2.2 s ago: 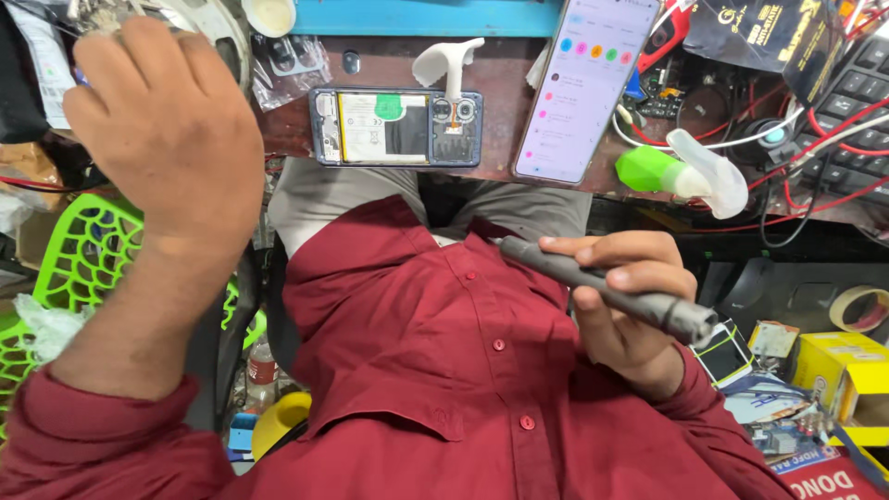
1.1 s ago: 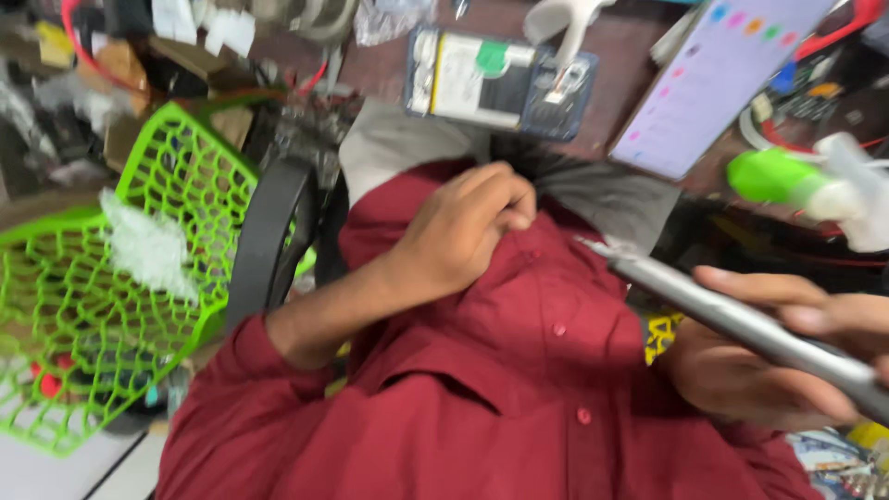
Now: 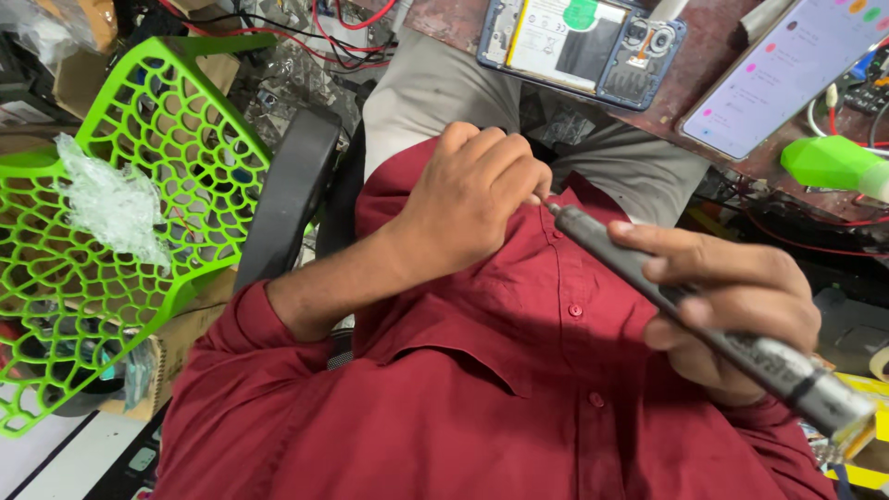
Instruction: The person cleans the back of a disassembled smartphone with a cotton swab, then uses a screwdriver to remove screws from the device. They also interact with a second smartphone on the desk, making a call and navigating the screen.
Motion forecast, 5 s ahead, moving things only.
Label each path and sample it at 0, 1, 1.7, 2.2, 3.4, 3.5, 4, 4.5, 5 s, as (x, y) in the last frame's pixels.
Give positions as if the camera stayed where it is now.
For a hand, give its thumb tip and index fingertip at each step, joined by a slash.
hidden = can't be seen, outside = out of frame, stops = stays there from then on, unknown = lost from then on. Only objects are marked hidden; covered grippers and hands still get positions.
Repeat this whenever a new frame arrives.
grey electric screwdriver: (702, 315) (784, 295) (779, 263) (745, 209) (741, 193) (743, 192) (744, 149) (745, 188) (746, 184)
left hand: (539, 195)/(538, 190) (655, 192)/(708, 160) (675, 169)/(733, 136) (681, 131)/(768, 91) (674, 145)/(747, 77) (675, 144)/(754, 74) (675, 149)/(767, 61) (668, 151)/(769, 62) (669, 153)/(753, 75)
right hand: (657, 331)/(690, 290) (760, 293)/(753, 254) (748, 246)/(748, 237) (711, 192)/(729, 199) (707, 182)/(732, 186) (709, 181)/(733, 186) (712, 157)/(743, 140) (710, 180)/(733, 183) (707, 177)/(735, 174)

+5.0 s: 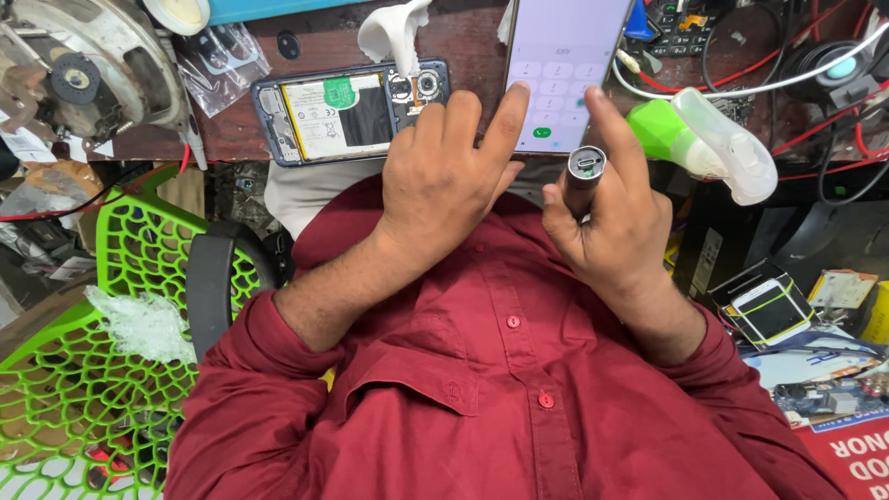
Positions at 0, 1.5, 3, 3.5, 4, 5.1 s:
grey electric screwdriver: (583, 176) (651, 278) (460, 226) (393, 117) (338, 58) (270, 97)
left hand: (510, 163)/(520, 83) (480, 158)/(492, 146) outside (239, 249)/(214, 232) (278, 169)/(237, 147) (299, 144)/(267, 138)
right hand: (543, 181)/(569, 169) (602, 271)/(616, 232) (465, 275)/(520, 192) (363, 145)/(419, 50) (297, 100)/(329, 5) (245, 142)/(248, 53)

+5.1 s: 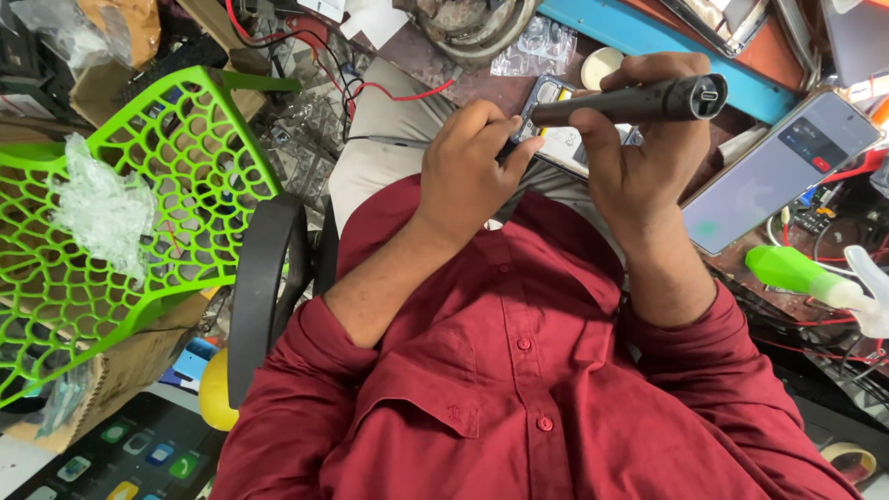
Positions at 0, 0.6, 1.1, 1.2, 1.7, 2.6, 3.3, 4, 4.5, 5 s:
grey electric screwdriver: (625, 103) (587, 93) (565, 95) (577, 90) (582, 90) (523, 211) (528, 172) (511, 142) (545, 175) (486, 155)
disassembled blue smartphone: (590, 135) (575, 142) stops
white plastic clamp: (666, 113) (666, 113) (666, 113) (666, 113) (666, 113) (666, 113) (666, 113) (666, 113) (666, 113) (602, 193)
left hand: (537, 142)/(516, 123) (539, 140)/(516, 123) (531, 138)/(508, 130) (532, 137)/(511, 129) (531, 136)/(515, 126) (515, 231)/(513, 196) (516, 210)/(517, 179) (513, 191)/(500, 153) (540, 209)/(524, 178) (499, 193)/(478, 163)
right hand: (568, 119)/(631, 67) (529, 129)/(577, 82) (523, 131)/(559, 94) (528, 127)/(561, 93) (542, 112)/(580, 91) (511, 252)/(552, 201) (658, 216)/(725, 214) (627, 226)/(682, 197) (618, 222)/(670, 190) (639, 235)/(639, 208)

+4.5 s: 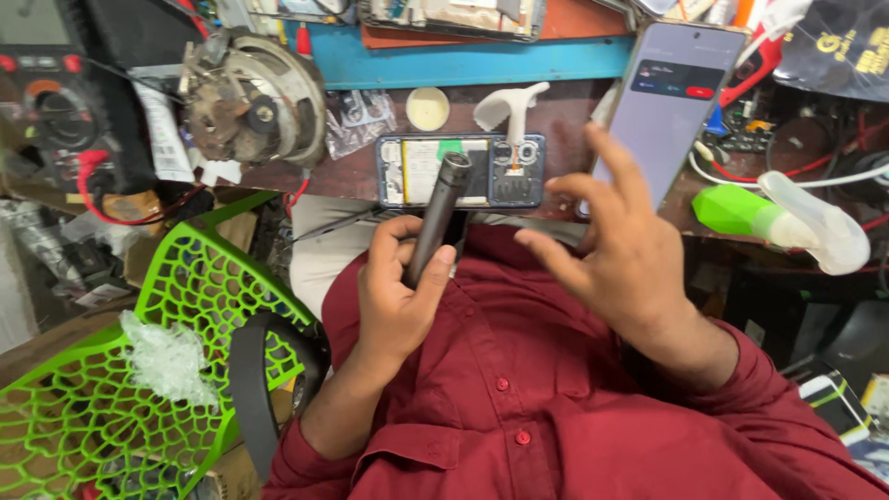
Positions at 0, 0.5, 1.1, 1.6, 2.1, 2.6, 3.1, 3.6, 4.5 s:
grey electric screwdriver: (439, 215) (373, 223) (368, 231) (369, 230) (385, 227) (413, 210) (442, 203) (443, 197) (596, 323)
white plastic clamp: (510, 108) (437, 242) hidden hidden hidden hidden hidden hidden hidden
left hand: (447, 250)/(421, 227) (399, 252)/(371, 232) (398, 268)/(370, 246) (401, 269)/(372, 246) (416, 267)/(387, 239) (423, 259)/(411, 222) (451, 248)/(437, 221) (453, 245)/(439, 216) (497, 315)/(504, 263)
right hand: (525, 234)/(558, 183) (491, 271)/(484, 242) (503, 266)/(517, 209) (574, 202)/(644, 171) (574, 202)/(646, 174) (527, 273)/(579, 245) (566, 243)/(627, 214) (540, 282)/(586, 260) (604, 346)/(601, 293)

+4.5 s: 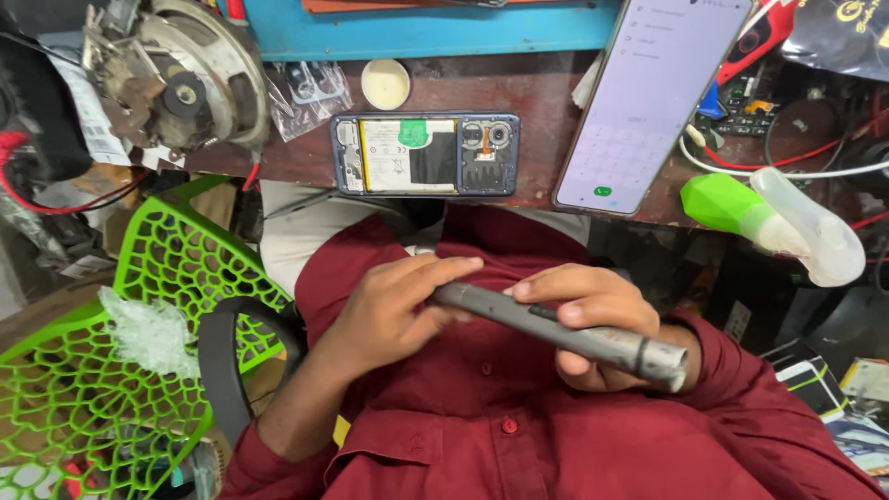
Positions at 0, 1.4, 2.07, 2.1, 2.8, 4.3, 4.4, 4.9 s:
grey electric screwdriver: (556, 331) (567, 378) (466, 303) (465, 302) (476, 300) (529, 187) (521, 192) (444, 254)
left hand: (459, 313)/(465, 260) (433, 284)/(431, 269) (442, 228)/(445, 217) (440, 237)/(443, 226) (450, 208)/(458, 192) (484, 184)/(475, 170) (472, 177)/(462, 167) (389, 215)/(389, 205)
right hand: (559, 359)/(558, 304) (539, 404)/(513, 339) (462, 312)/(472, 293) (463, 311)/(472, 292) (462, 319)/(484, 297) (531, 185)/(551, 174) (521, 203)/(537, 185) (442, 272)/(463, 250)

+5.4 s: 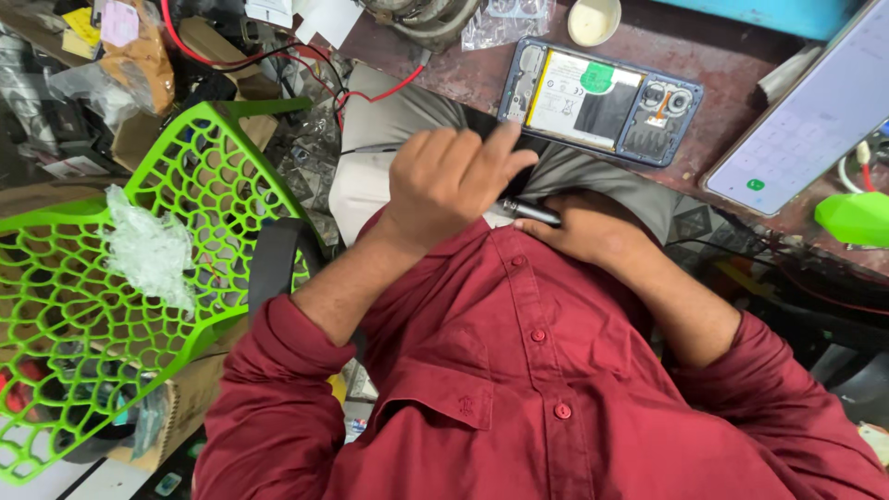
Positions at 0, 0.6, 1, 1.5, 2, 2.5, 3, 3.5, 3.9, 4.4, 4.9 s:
grey electric screwdriver: (539, 214) (537, 212) (543, 213) (547, 215) (747, 261) (765, 368) (768, 380) (762, 391) (770, 379) (770, 391) (771, 390)
tiny screw: hidden hidden hidden hidden hidden (542, 286) (567, 309) (579, 310) (586, 310) (586, 322) (586, 323)
left hand: (525, 156)/(501, 125) (541, 62)/(533, 35) outside (547, 23)/(535, 19) (520, 223)/(518, 215) (526, 287)/(534, 286) (554, 317)/(556, 313) (565, 316)/(568, 311) (572, 319)/(569, 313) (575, 327)/(573, 318) (576, 329)/(573, 322)
right hand: (520, 230)/(549, 225) (521, 226)/(552, 221) (524, 227)/(551, 223) (534, 229)/(557, 223) (734, 281)/(758, 239) (757, 346)/(840, 424) (772, 343)/(834, 428) (718, 334)/(779, 411) (711, 318)/(740, 360) (693, 312)/(708, 327) (763, 364)/(845, 446)

